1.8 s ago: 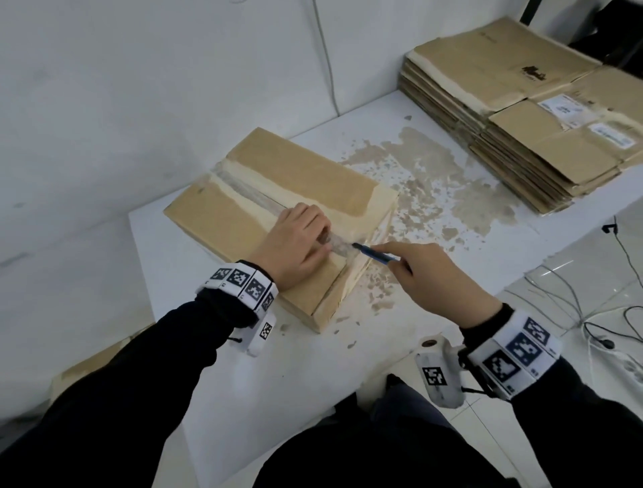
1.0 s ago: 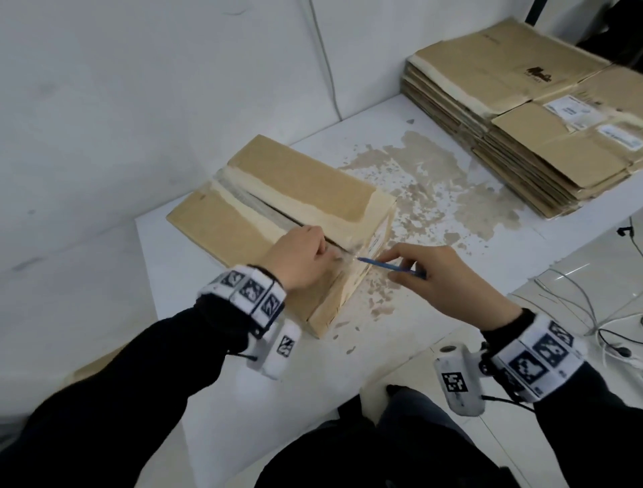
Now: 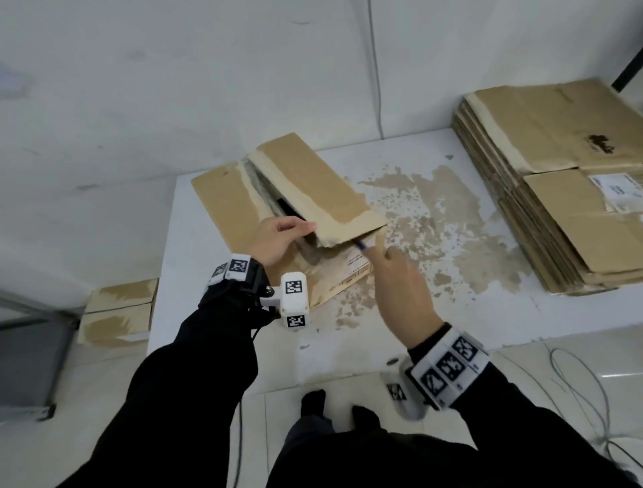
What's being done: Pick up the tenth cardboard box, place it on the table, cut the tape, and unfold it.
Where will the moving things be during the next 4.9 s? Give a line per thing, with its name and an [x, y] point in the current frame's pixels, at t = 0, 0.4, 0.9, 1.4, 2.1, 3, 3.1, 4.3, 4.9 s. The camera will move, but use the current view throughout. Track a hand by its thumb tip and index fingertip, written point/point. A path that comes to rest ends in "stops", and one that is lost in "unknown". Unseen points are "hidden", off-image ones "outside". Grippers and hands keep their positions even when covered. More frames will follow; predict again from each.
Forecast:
brown PICO cardboard box: [289, 211] [304, 218] [319, 248] [299, 249] [306, 247] [309, 242] [310, 243] [325, 210] [322, 207]
blue utility knife: [364, 248] [398, 244] [399, 224] [392, 238] [428, 275] [425, 260] [426, 260] [400, 249] [403, 243]
left hand: [315, 225]/[315, 233] [325, 247]/[310, 252] [276, 235]/[258, 228] [370, 258]/[345, 234] [372, 261]/[348, 228] [338, 220]/[346, 240] [333, 224]/[344, 238] [356, 201]/[343, 215] [349, 203]/[338, 210]
right hand: [386, 275]/[364, 245] [410, 254]/[400, 253] [406, 236]/[399, 239] [399, 245]/[391, 250] [446, 269]/[434, 278] [434, 266]/[422, 255] [434, 266]/[423, 255] [415, 259]/[401, 244] [427, 257]/[411, 247]

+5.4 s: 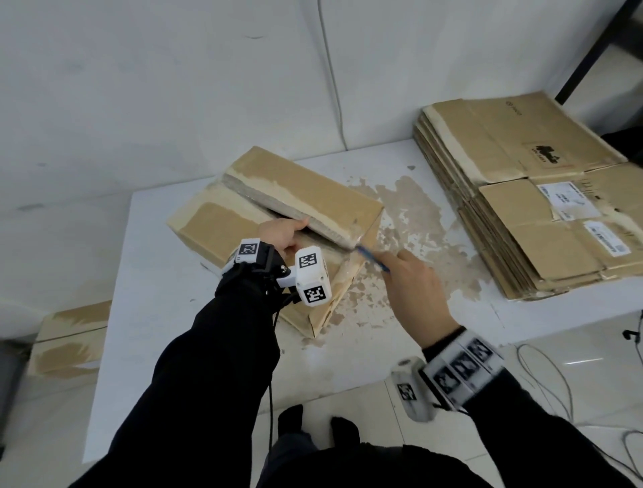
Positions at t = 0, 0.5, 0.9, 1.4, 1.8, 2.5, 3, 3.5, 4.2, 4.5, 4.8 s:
brown PICO cardboard box: [281, 226] [286, 231] [287, 235] [261, 257] [261, 240] [248, 239] [215, 221] [221, 254] [211, 260] [220, 261] [210, 259]
blue utility knife: [373, 260] [427, 277] [431, 292] stops
left hand: [308, 221]/[298, 230] [313, 224]/[302, 226] [306, 228]/[288, 223] [220, 315]/[236, 299] [250, 325]/[242, 279] [167, 277]/[143, 213] [279, 184]/[256, 116] [253, 255]/[248, 197] [275, 239]/[228, 218] [263, 235]/[221, 200] [277, 240]/[219, 206]
right hand: [394, 273]/[378, 255] [439, 288]/[438, 286] [342, 260]/[335, 258] [346, 210]/[355, 190] [267, 222]/[288, 227] [334, 261]/[334, 246] [263, 316]/[285, 276] [339, 243]/[317, 261] [276, 180]/[256, 184] [326, 212]/[330, 209] [317, 325]/[323, 319]

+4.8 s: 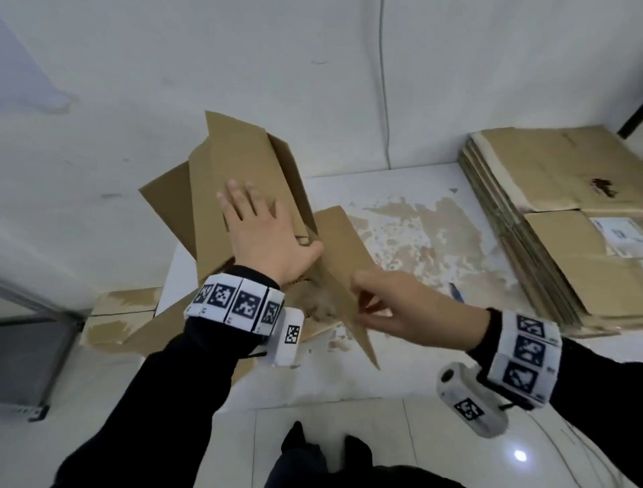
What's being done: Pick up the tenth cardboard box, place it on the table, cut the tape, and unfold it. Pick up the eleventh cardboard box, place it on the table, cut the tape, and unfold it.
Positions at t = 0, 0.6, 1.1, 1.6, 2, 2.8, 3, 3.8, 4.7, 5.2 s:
brown PICO cardboard box: [263, 247] [265, 268] [291, 260] [314, 266] [310, 264] [308, 269] [310, 267] [431, 234] [621, 217] [532, 246]
left hand: [322, 238]/[274, 204] [328, 296]/[295, 243] [350, 251]/[328, 213] [337, 268]/[337, 239] [300, 297]/[299, 275] [303, 241]/[294, 219] [263, 263]/[241, 250] [340, 208]/[338, 223] [531, 205]/[505, 196] [539, 257]/[527, 254]
right hand: [352, 318]/[358, 313] [335, 181]/[333, 186] [351, 268]/[374, 217] [383, 298]/[400, 275] [345, 303]/[355, 280] [328, 242]/[335, 224] [363, 259]/[376, 246] [543, 203]/[545, 202] outside [630, 228]/[635, 219]

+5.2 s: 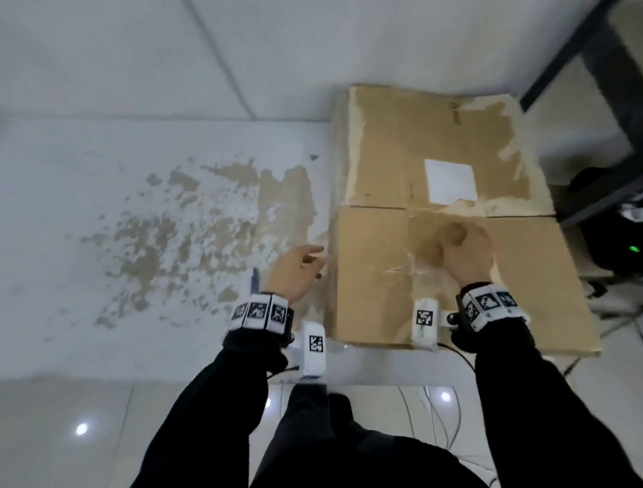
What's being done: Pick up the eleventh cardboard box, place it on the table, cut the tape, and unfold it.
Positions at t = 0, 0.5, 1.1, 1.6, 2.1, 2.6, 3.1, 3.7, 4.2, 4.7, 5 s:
cardboard box with torn patches: [42, 251] [42, 251] [42, 251] [42, 251] [42, 251] [42, 251] [82, 250] [68, 252] outside outside outside
left hand: [321, 257]/[323, 250] outside outside outside outside outside [47, 245]/[47, 248] [37, 241]/[37, 240] outside outside outside
right hand: [441, 234]/[458, 223] [179, 416]/[179, 417] [69, 418]/[85, 415] outside outside [46, 276]/[62, 280] [113, 245]/[127, 254] [95, 254]/[104, 267] outside outside outside

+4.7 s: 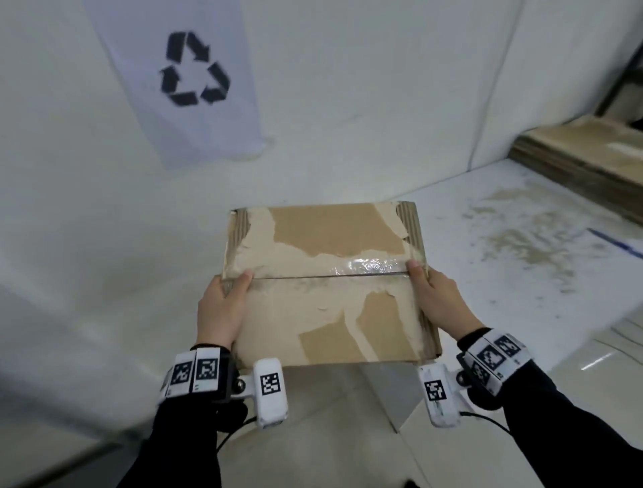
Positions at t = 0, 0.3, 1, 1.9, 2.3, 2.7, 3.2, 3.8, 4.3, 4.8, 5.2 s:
blue utility knife: [615, 242] [615, 242] [615, 242] [615, 242] [615, 242] [615, 242] [610, 242] [561, 185] [471, 174] [464, 172] [471, 176]
cardboard box with torn patches: [328, 282] [447, 245] [531, 223] [540, 190] [579, 171] [620, 150] [562, 188] [520, 211] [491, 223] stops
left hand: [249, 268]/[245, 274] [371, 222]/[358, 231] [471, 210]/[453, 226] [579, 219]/[564, 184] [630, 192]/[603, 165] outside/[589, 141] [563, 197]/[532, 179] [525, 232]/[496, 226] [455, 201]/[436, 194] [451, 205]/[437, 197] [452, 206]/[438, 198]
right hand: [411, 259]/[405, 282] [522, 231]/[513, 252] [585, 203]/[580, 222] [601, 191]/[582, 195] [620, 187]/[596, 194] [621, 184]/[615, 158] [617, 255]/[622, 250] [570, 188]/[564, 190] [484, 173]/[473, 174] [477, 165]/[467, 172] [484, 166]/[472, 175]

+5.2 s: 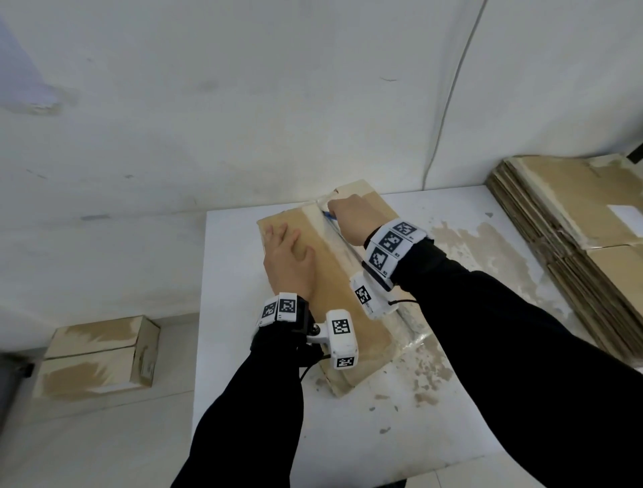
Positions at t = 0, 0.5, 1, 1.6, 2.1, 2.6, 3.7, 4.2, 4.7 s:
blue utility knife: [330, 215] [392, 280] [335, 224] [407, 325] [445, 360] [460, 368] [479, 361] [472, 352] [562, 304]
cardboard box with torn patches: [340, 284] [348, 281] [342, 285] [355, 282] [365, 289] [382, 290] [385, 287] [394, 281] [428, 308]
left hand: [304, 247]/[295, 229] [303, 246]/[295, 229] [303, 246]/[295, 229] [302, 244]/[297, 229] [377, 301]/[382, 282] [376, 350]/[395, 308] [401, 305]/[393, 318] [416, 290]/[406, 301] [418, 321]/[410, 323]
right hand: [346, 208]/[338, 214] [410, 281]/[394, 280] [348, 217]/[343, 222] [431, 320]/[409, 318] [456, 371]/[439, 355] [459, 373]/[443, 359] [469, 362]/[449, 342] [478, 367]/[454, 351] [554, 313]/[542, 321]

